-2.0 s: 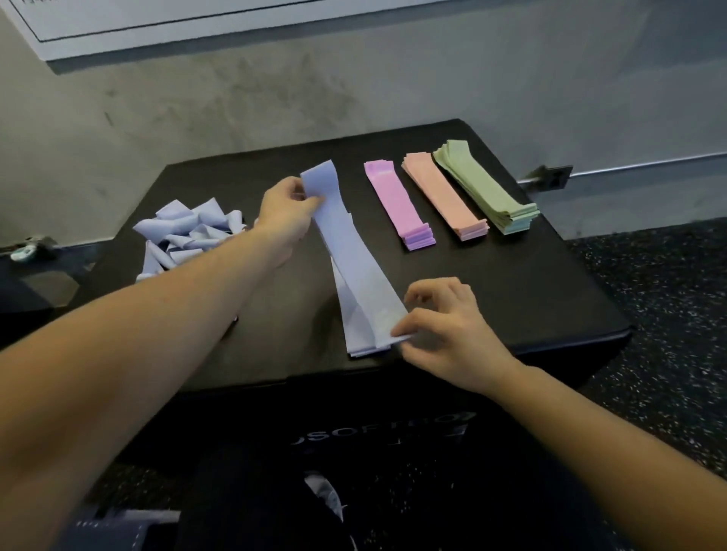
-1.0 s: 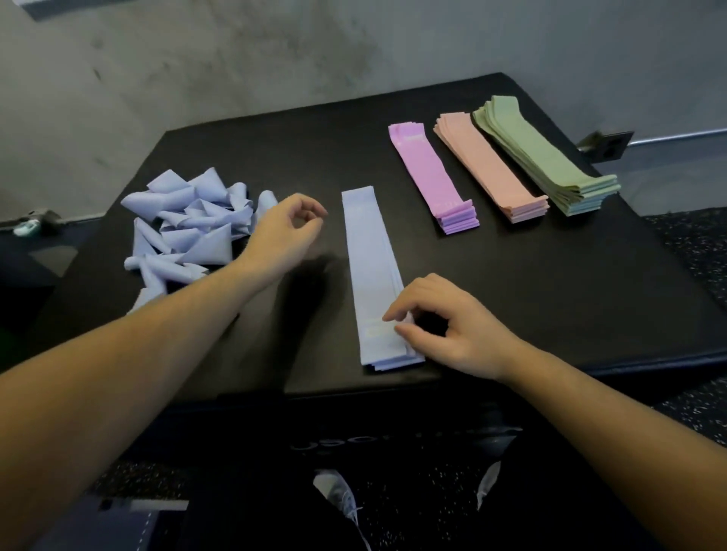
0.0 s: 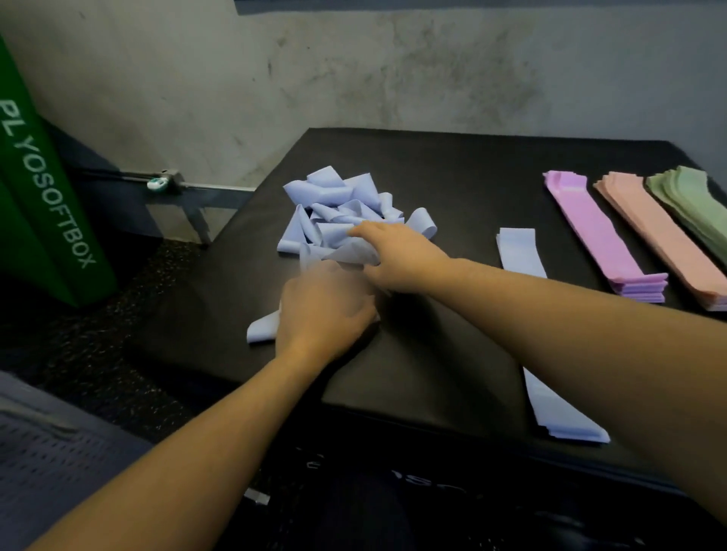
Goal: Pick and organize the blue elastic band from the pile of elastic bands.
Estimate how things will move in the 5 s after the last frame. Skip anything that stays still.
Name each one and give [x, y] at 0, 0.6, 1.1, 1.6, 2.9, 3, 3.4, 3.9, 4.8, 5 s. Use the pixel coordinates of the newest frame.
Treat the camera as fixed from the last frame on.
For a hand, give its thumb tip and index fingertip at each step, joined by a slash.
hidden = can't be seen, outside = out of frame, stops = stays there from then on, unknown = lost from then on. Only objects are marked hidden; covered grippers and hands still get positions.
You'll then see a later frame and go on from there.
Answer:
light blue elastic band: [348, 250] [371, 249] [466, 269] [640, 291] outside hidden hidden outside outside outside
left hand: [369, 297]/[347, 297] [370, 299]/[353, 283] [409, 231]/[401, 235] [580, 227]/[591, 247] unknown
right hand: [369, 264]/[346, 233] [390, 244]/[395, 241] [509, 246]/[499, 219] outside outside unknown

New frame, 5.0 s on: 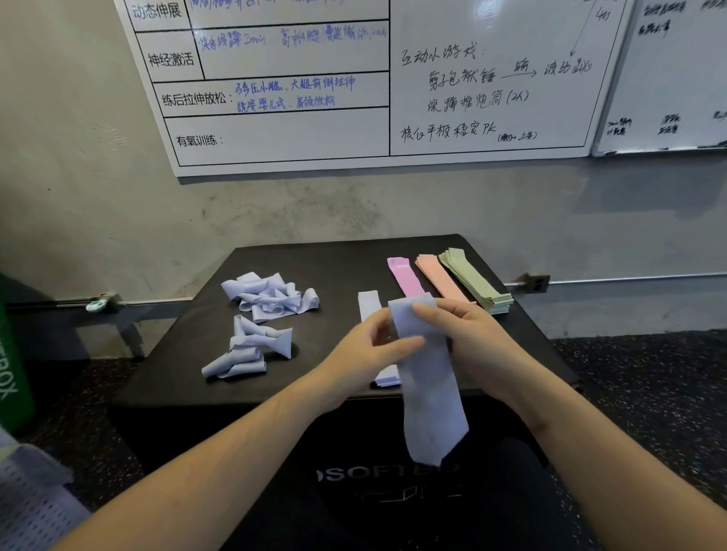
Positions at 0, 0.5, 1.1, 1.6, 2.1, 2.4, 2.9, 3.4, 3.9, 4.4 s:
light blue elastic band: [429, 381] [400, 356] [376, 334] [372, 325] [376, 319] [373, 327] [375, 342] [379, 336] stops
light blue elastic band: [233, 362] [233, 362] [233, 362] [233, 362] [233, 362] [233, 362] [233, 362] [233, 362] [233, 362] [248, 355]
left hand: [422, 333]/[417, 312] [391, 296]/[405, 297] [333, 283]/[351, 279] [329, 286]/[335, 274] [352, 280]/[352, 277] [359, 287]/[357, 288] [355, 295]/[353, 285] [295, 322]/[298, 312] [257, 358]/[247, 345] [261, 362]/[247, 333]
right hand: [415, 307]/[400, 312] [410, 329]/[429, 303] [426, 381]/[454, 396] [432, 403]/[418, 367] [419, 364]/[407, 360] [389, 366]/[384, 365] [381, 380]/[379, 380] [390, 352]/[384, 349] [290, 347]/[280, 329] [293, 325]/[293, 327]

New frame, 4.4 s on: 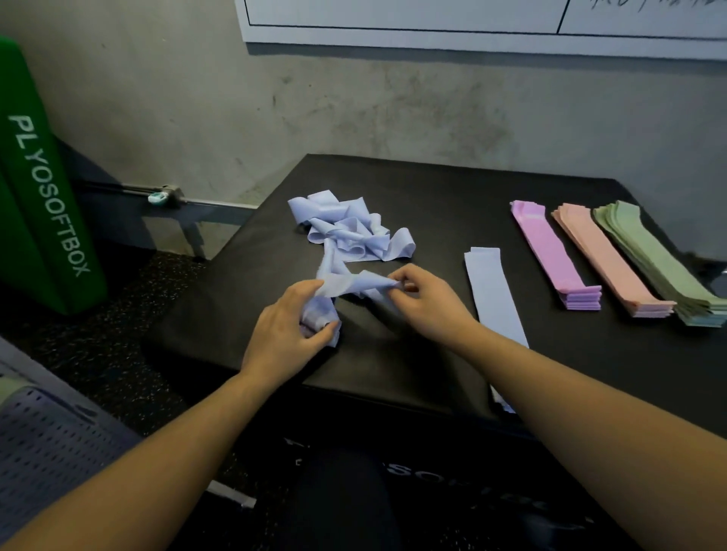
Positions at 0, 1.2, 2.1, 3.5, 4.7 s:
light blue elastic band: [352, 282] [581, 345] outside [717, 532] outside
light blue elastic band: [320, 318] [314, 332] stops
left hand: [334, 325]/[321, 283] [571, 268]/[608, 265] unknown
right hand: [387, 285]/[386, 288] [676, 284]/[697, 279] outside outside outside

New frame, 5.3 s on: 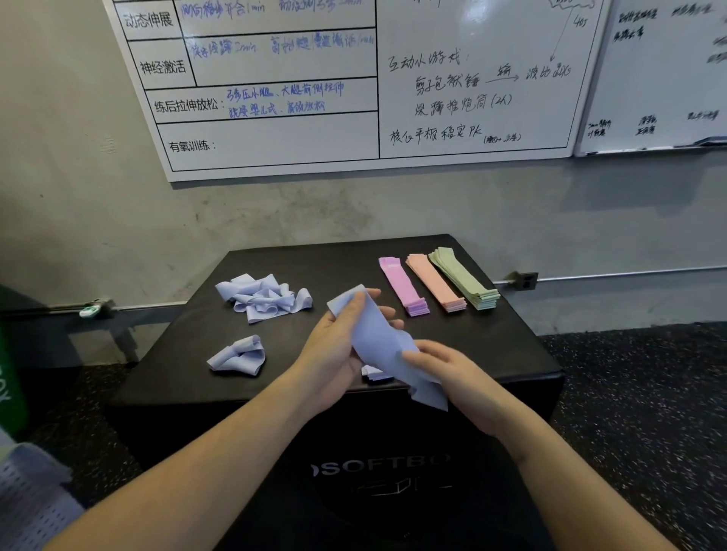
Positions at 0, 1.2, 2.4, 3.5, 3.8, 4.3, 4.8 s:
light blue elastic band: [384, 344] [375, 340] [385, 341] [367, 323] [374, 316] [369, 333] [370, 339]
left hand: [362, 292]/[380, 298] [353, 297]/[367, 294] [358, 292]/[369, 290] [344, 283]/[350, 279] [348, 274]/[347, 272] [356, 295]/[353, 292] [325, 309]/[330, 306]
right hand: [398, 350]/[390, 351] [432, 362]/[443, 374] [436, 371]/[439, 367] [416, 363]/[399, 354] [404, 359]/[395, 347] [379, 370]/[376, 369] [374, 341]/[369, 337]

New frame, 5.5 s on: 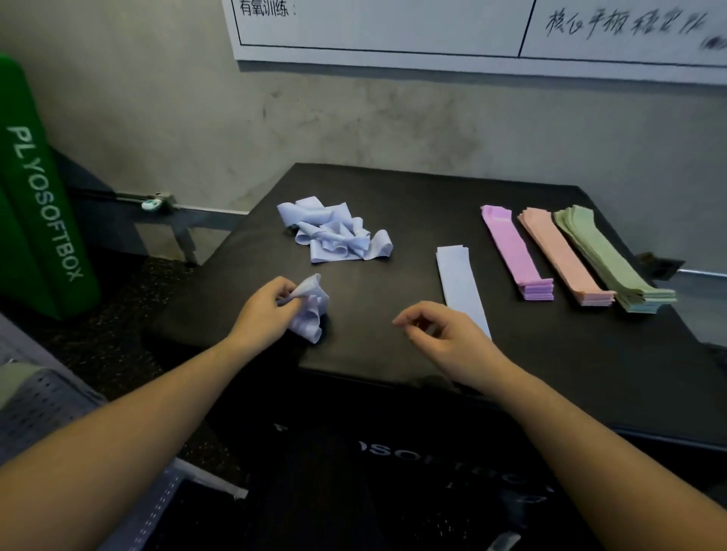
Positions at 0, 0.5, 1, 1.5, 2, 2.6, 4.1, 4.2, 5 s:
light blue elastic band: [308, 307] [427, 353] [524, 395] [605, 442] [663, 444] [625, 493] [545, 413] [570, 422] [531, 400]
left hand: [304, 301]/[298, 305] [428, 309]/[422, 305] [535, 352]/[504, 340] [545, 372]/[541, 359] [562, 386]/[586, 347] [603, 422]/[634, 412] [482, 309]/[498, 319] [510, 325]/[545, 313] [452, 303]/[471, 308]
right hand: [405, 328]/[394, 327] [459, 300]/[466, 302] [610, 326]/[607, 332] [645, 375]/[631, 397] outside/[704, 376] [700, 413]/[698, 354] [628, 472]/[664, 495] [655, 454]/[690, 489] [622, 510]/[669, 522]

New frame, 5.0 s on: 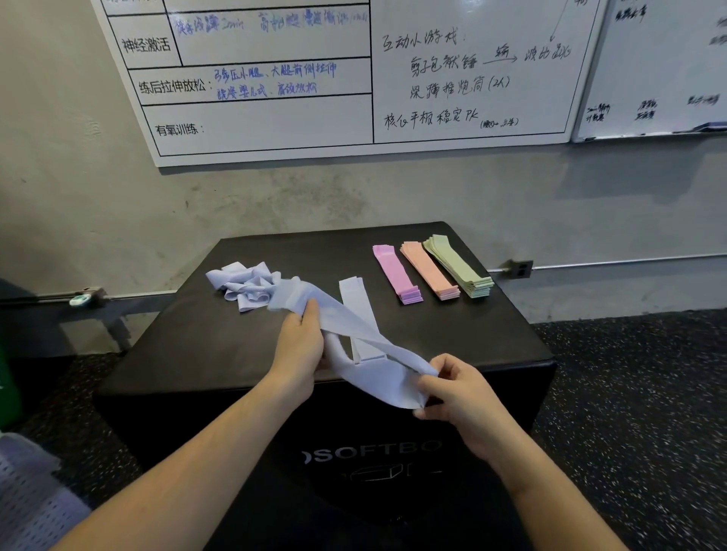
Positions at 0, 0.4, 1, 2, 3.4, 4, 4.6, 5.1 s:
light blue elastic band: [358, 341] [361, 332] [364, 324] [362, 307] [342, 314] stops
light blue elastic band: hidden hidden hidden hidden [273, 290] [268, 290] [280, 277] [291, 267]
left hand: [310, 300]/[327, 302] [317, 302]/[332, 309] [311, 295]/[316, 287] [344, 275]/[341, 277] [263, 314]/[264, 297] [259, 311]/[256, 290] [267, 313]/[267, 311] [274, 313]/[268, 310]
right hand: [415, 388]/[430, 382] [432, 353]/[445, 368] [422, 359]/[433, 342] [383, 347]/[377, 340] [285, 300]/[273, 291] [276, 289]/[275, 288] [296, 266]/[294, 271] [301, 242]/[305, 253]

